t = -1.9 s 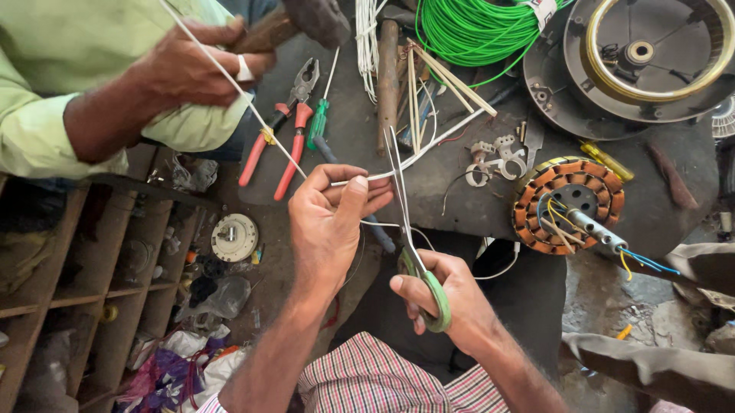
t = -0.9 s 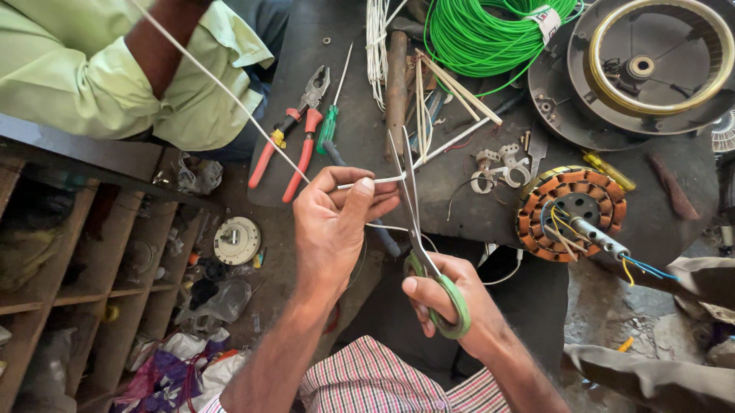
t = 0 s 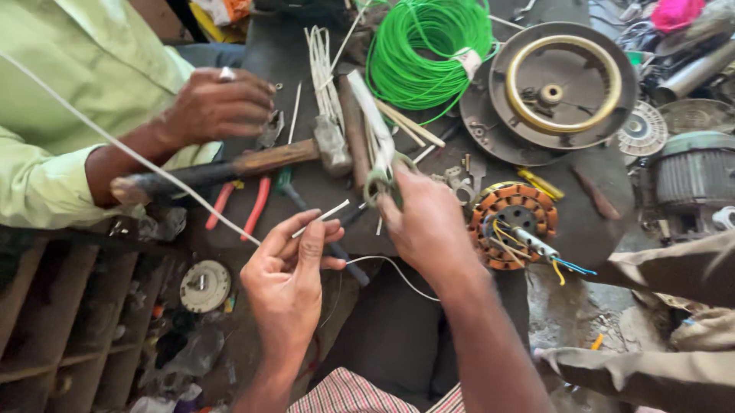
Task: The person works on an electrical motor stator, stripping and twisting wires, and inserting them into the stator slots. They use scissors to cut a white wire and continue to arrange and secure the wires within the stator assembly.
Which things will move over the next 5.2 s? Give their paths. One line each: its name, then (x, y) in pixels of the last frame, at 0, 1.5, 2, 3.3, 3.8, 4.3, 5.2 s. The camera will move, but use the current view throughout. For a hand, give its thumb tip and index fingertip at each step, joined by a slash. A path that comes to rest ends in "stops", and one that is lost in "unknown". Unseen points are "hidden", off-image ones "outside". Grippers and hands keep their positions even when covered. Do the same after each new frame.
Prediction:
green-handled scissors: (382, 155) (384, 134) stops
short white wire sleeve: (322, 218) (391, 305) (388, 314) (422, 309) (447, 324) (447, 317) (442, 322)
left hand: (315, 225)/(319, 214) (394, 315)/(393, 295) (397, 318)/(395, 304) (416, 322)/(409, 311) (422, 341)/(417, 330) (425, 337)/(424, 329) (416, 349)/(417, 345)
right hand: (380, 195)/(385, 179) (405, 318)/(411, 301) (412, 317)/(417, 303) (428, 317)/(426, 305) (463, 327)/(458, 314) (440, 330)/(436, 316) (537, 305)/(518, 284)

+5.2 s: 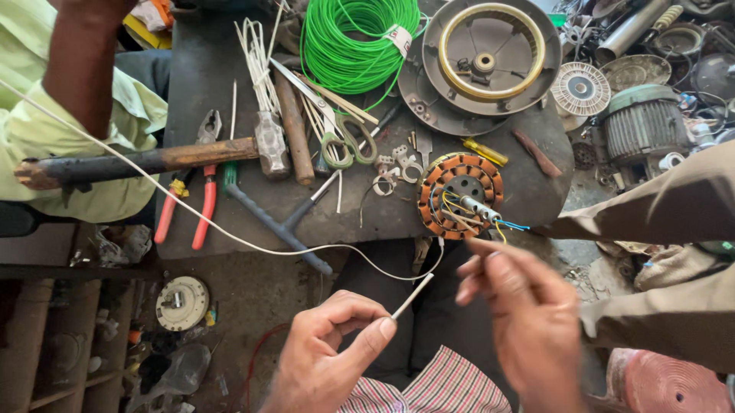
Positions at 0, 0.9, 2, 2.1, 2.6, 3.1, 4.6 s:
short white wire sleeve: (411, 297) (495, 263) (491, 254) (488, 248) (489, 243) (481, 242) (491, 242)
left hand: (389, 328)/(390, 324) (423, 209)/(443, 188) (448, 232)/(466, 220) (449, 233)/(465, 224) (443, 234)/(466, 219) (441, 231)/(465, 218) (439, 221)/(458, 206)
right hand: (496, 264)/(478, 247) (484, 269)/(487, 255) (473, 238)/(481, 226) (471, 241)/(479, 229) (483, 242)/(482, 241) (474, 244)/(474, 236) (484, 243)/(486, 229)

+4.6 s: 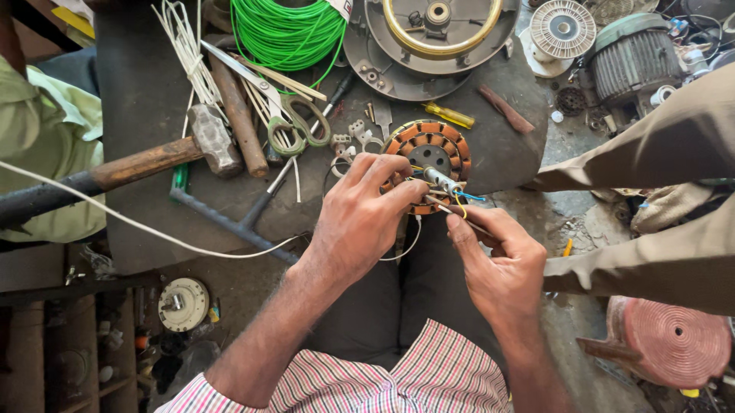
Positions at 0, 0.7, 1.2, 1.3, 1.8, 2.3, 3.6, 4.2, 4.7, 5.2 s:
short white wire sleeve: (462, 218) (464, 225) (449, 219) (448, 218) (452, 211) (450, 210) (445, 206) (442, 202) (439, 205) (436, 200)
left hand: (401, 204)/(417, 186) (413, 211)/(425, 192) (402, 210)/(415, 188) (405, 207)/(416, 183) (410, 202)/(415, 180) (412, 199)/(414, 182) (405, 192)/(417, 184) (407, 185)/(419, 175) (405, 194)/(420, 181) (404, 191)/(419, 176)
right hand: (454, 221)/(456, 204) (445, 219)/(450, 206) (428, 212)/(434, 200) (427, 210)/(433, 196) (437, 203)/(447, 192) (436, 202)/(443, 197) (440, 204)/(449, 189) (440, 203)/(446, 193) (441, 202)/(448, 190) (434, 203)/(445, 187)

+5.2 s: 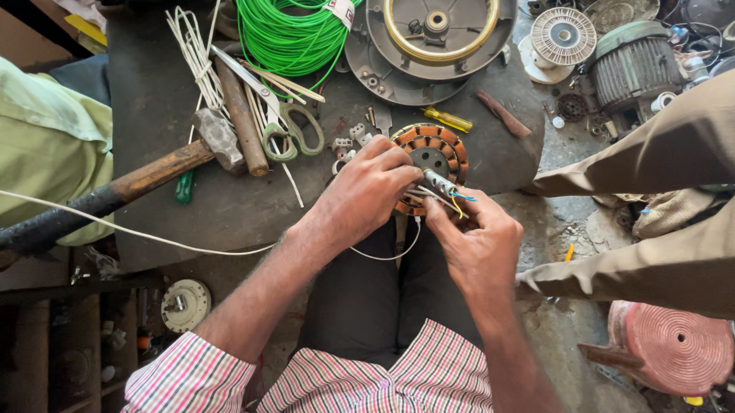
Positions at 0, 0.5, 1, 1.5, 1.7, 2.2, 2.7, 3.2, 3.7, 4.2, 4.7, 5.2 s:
left hand: (402, 190)/(417, 176) (399, 195)/(417, 177) (430, 226)/(443, 203) (436, 211)/(437, 194) (434, 205)/(438, 188) (423, 208)/(435, 189) (426, 208)/(436, 192) (436, 210)/(439, 193) (434, 208)/(432, 195) (437, 208)/(430, 195) (438, 209)/(429, 195) (440, 203)/(434, 193)
right hand: (432, 202)/(443, 186) (443, 208)/(456, 192) (453, 231)/(460, 224) (479, 205)/(478, 202) (475, 185)/(480, 176) (454, 198)/(465, 183) (441, 199)/(467, 188) (460, 209)/(475, 200) (454, 205)/(460, 184) (459, 205)/(458, 187) (458, 206)/(457, 188) (450, 203)/(451, 184)

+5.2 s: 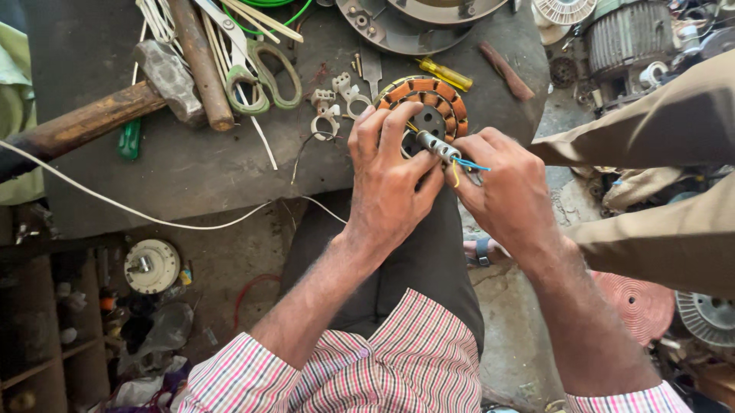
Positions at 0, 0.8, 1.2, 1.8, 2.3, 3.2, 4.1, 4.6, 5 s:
right hand: (450, 168)/(453, 146) (472, 171)/(480, 150) (466, 169)/(463, 153) (456, 160)/(465, 152) (477, 149)/(488, 142) (462, 157)/(464, 156) (466, 150)/(469, 161) (455, 172)/(456, 155) (465, 146)/(466, 164)

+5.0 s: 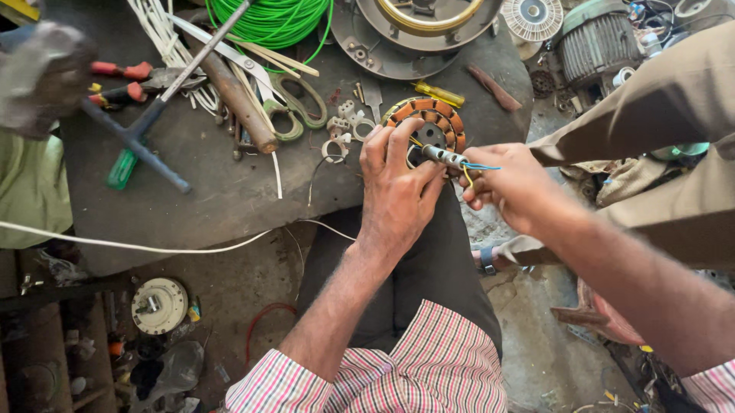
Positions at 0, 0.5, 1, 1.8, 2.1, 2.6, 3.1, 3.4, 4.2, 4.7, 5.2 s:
right hand: (461, 161)/(463, 177) (461, 182)/(455, 166) (454, 167)/(459, 161) (454, 170)/(460, 163) (469, 151)/(474, 179) (459, 179)/(453, 162) (459, 166)/(469, 165) (468, 184)/(452, 166) (474, 159)/(477, 154) (446, 186)/(457, 169) (454, 182)/(456, 164)

